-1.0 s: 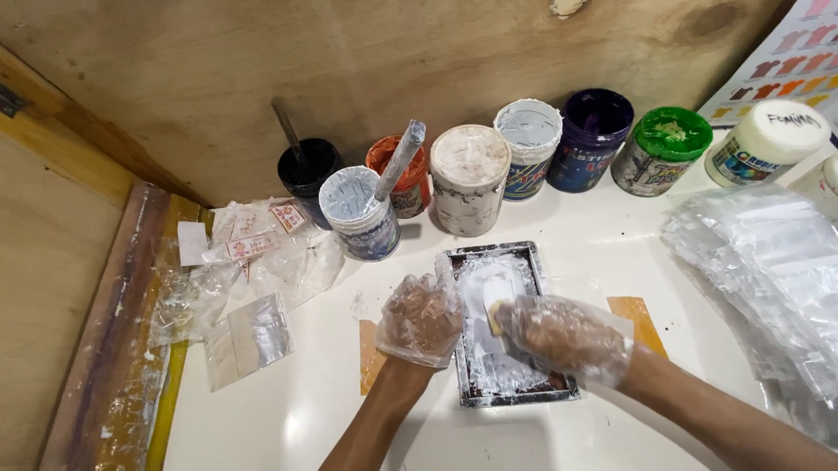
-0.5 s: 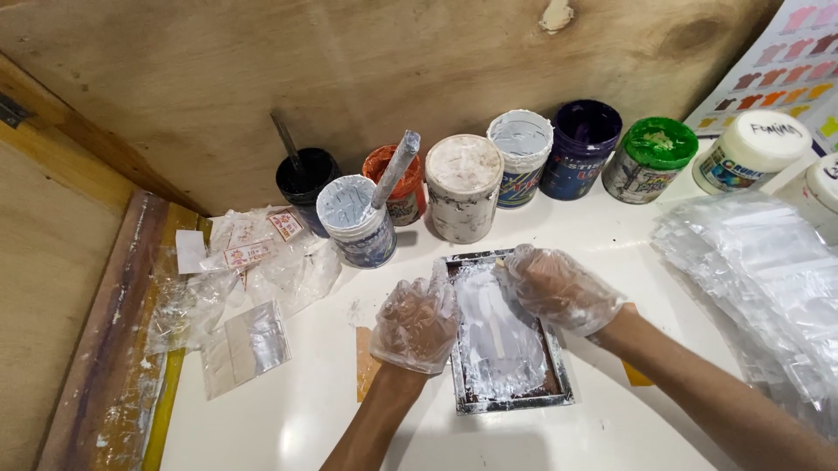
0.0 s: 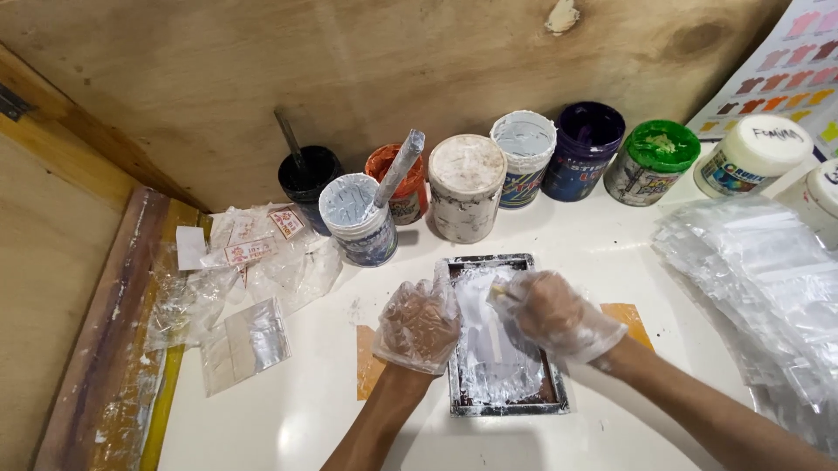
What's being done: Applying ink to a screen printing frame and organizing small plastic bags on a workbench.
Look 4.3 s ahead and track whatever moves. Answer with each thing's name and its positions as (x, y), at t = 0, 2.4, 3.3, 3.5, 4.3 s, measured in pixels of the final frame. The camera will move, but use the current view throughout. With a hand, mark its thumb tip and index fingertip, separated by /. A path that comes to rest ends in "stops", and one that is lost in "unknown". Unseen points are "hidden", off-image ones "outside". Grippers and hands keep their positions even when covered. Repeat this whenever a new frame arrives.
small ink-covered screen printing frame: (503, 335) (504, 328) (501, 328) (503, 327) (581, 281)
small wooden squeegee: (504, 293) (522, 279) (557, 258) stops
clear plastic bag with white stripes: hidden hidden (426, 331) (426, 329) (459, 326)
left hand: (403, 307)/(419, 296) (459, 323)/(464, 294) (426, 329)/(414, 289) (423, 325)/(416, 282) (412, 320)/(416, 275)
right hand: (505, 292)/(502, 292) (518, 289)/(508, 277) (514, 299)/(541, 286) (525, 295)/(548, 297) (613, 257)/(628, 267)

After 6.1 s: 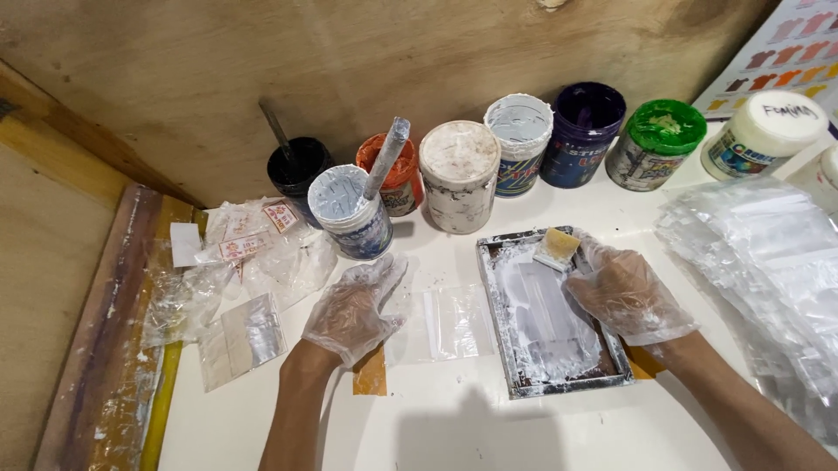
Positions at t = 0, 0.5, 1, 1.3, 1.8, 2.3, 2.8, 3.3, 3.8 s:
clear plastic bag with white stripes: (443, 323) (443, 324) (447, 323) (445, 323) (442, 324) (436, 319) (428, 312) stops
left hand: (407, 320)/(404, 268) (399, 318)/(398, 259) (401, 319)/(400, 260) (400, 319)/(398, 261) (399, 316)/(398, 260) (494, 313)/(499, 273) (558, 328)/(568, 290) (488, 236)/(489, 240) (510, 289)/(494, 236)
right hand: (575, 277)/(601, 288) (569, 281)/(602, 281) (577, 286)/(597, 285) (579, 284)/(595, 285) (608, 274)/(587, 247) (676, 167)/(649, 134) (809, 150)/(633, 67) (682, 111)/(631, 182) (558, 248)/(584, 242)

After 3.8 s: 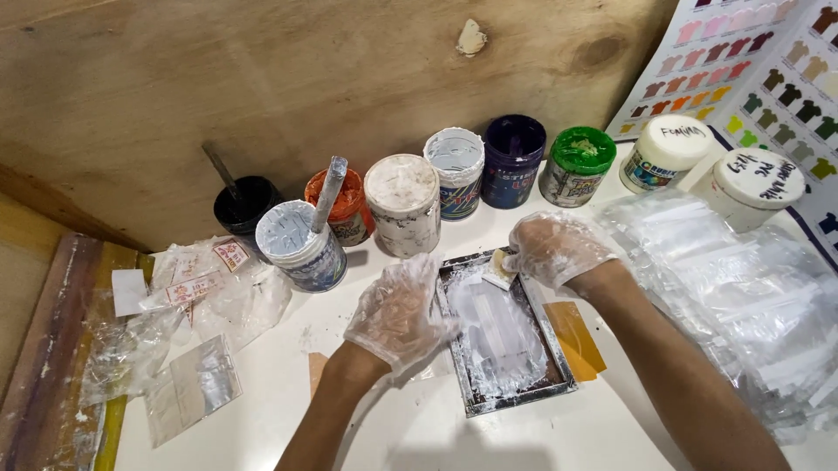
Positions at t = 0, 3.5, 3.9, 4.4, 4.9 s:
small wooden squeegee: (500, 268) (499, 294) (498, 309) (482, 299) (504, 356)
left hand: (456, 310)/(442, 260) (466, 373)/(446, 272) stops
right hand: (502, 267)/(525, 260) (533, 306)/(496, 302) (503, 302)/(511, 317) (482, 304)/(476, 309) (532, 361)/(522, 364)

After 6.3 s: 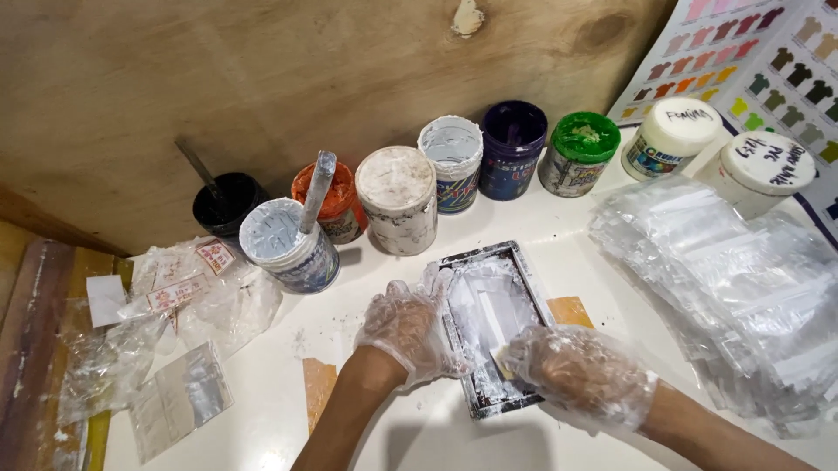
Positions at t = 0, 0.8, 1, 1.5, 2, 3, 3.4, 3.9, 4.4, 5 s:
small ink-covered screen printing frame: (499, 328) (503, 331) (507, 327) (515, 309) (575, 267) (482, 460) (496, 422) stops
small wooden squeegee: (504, 361) (485, 264) (392, 467) stops
clear plastic bag with white stripes: hidden (410, 358) (415, 356) (427, 344) (449, 337) (467, 328) (471, 309) (437, 321) (435, 297) (469, 248)
left hand: (470, 374)/(439, 266) (411, 290)/(407, 279) (423, 311)/(417, 271) (418, 324)/(417, 287) (426, 332)/(424, 269) (403, 309)/(392, 305) (402, 316)/(395, 311) (408, 294)/(405, 301) (372, 264)/(370, 270) (415, 280)/(413, 246)
right hand: (544, 355)/(524, 361) (477, 238)/(513, 243) (488, 250)/(533, 245) (529, 276)/(541, 259) (589, 223)/(600, 215) (427, 438)/(425, 430) (435, 403)/(398, 379) (463, 253)/(478, 274) (498, 306)/(461, 327) (544, 164)/(506, 160)

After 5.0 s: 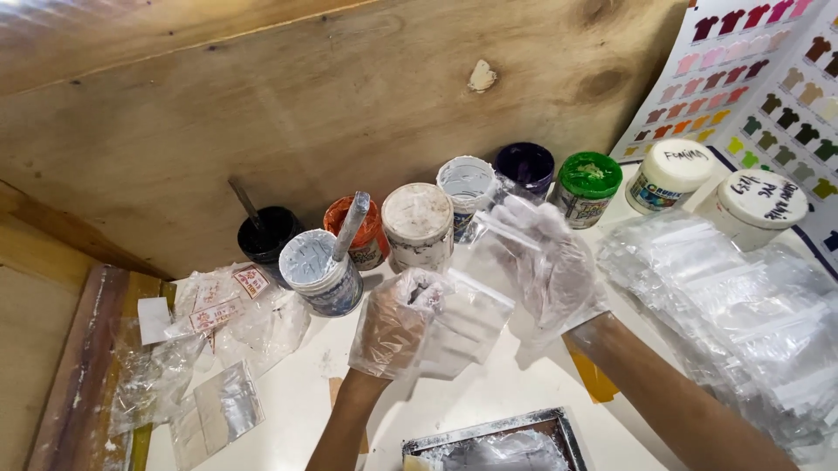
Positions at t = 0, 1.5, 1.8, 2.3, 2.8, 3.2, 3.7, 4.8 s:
clear plastic bag with white stripes: (482, 277) (757, 257) (726, 270) (771, 278) hidden hidden hidden hidden
clear plastic bag: hidden hidden hidden hidden hidden hidden (280, 327) (217, 345)
left hand: (432, 306)/(430, 275) (777, 346)/(764, 350) (765, 347)/(750, 348) (795, 309)/(737, 313) (695, 287)/(660, 292) (478, 286)/(466, 316) (213, 345)/(221, 347) (199, 358)/(142, 349)
right hand: (548, 204)/(514, 199) (724, 176)/(711, 173) (680, 193)/(691, 188) (750, 108)/(736, 114) (752, 156)/(690, 145) (513, 243)/(500, 233) (304, 320)/(287, 307) (210, 322)/(232, 305)

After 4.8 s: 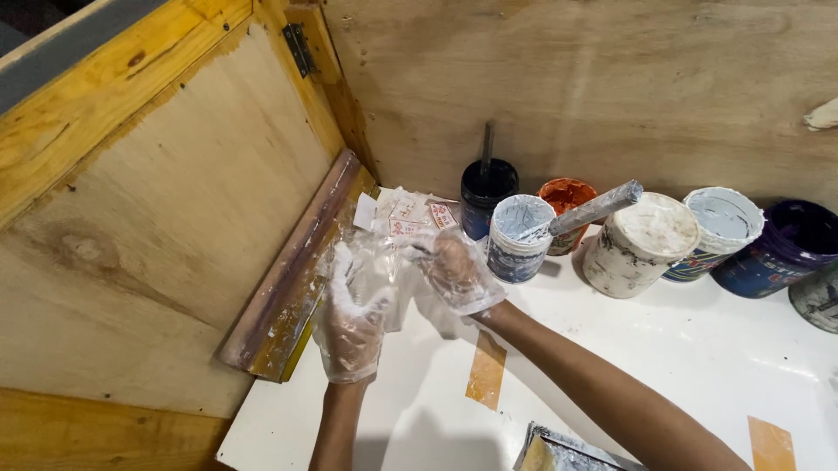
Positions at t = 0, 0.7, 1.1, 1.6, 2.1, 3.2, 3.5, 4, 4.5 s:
clear plastic bag: (390, 272) (388, 291) (398, 313) (459, 284) (518, 261) (693, 297) (667, 322) (661, 382) (613, 374)
clear plastic bag: hidden hidden hidden hidden (409, 260) (440, 265) (450, 264) stops
left hand: (382, 278)/(346, 251) (332, 258)/(307, 254) (333, 227)/(318, 221) (356, 250)/(348, 242) (387, 261)/(378, 230) (466, 272)/(431, 233) (557, 308)/(529, 237) (582, 371)/(547, 282) (517, 320)/(535, 285)
right hand: (386, 250)/(404, 243) (414, 246)/(410, 204) (445, 292)/(435, 272) (510, 247)/(503, 247) (557, 231)/(549, 237) (751, 261)/(728, 260) (739, 276)/(727, 288) (684, 350)/(681, 363) (682, 362)/(668, 365)

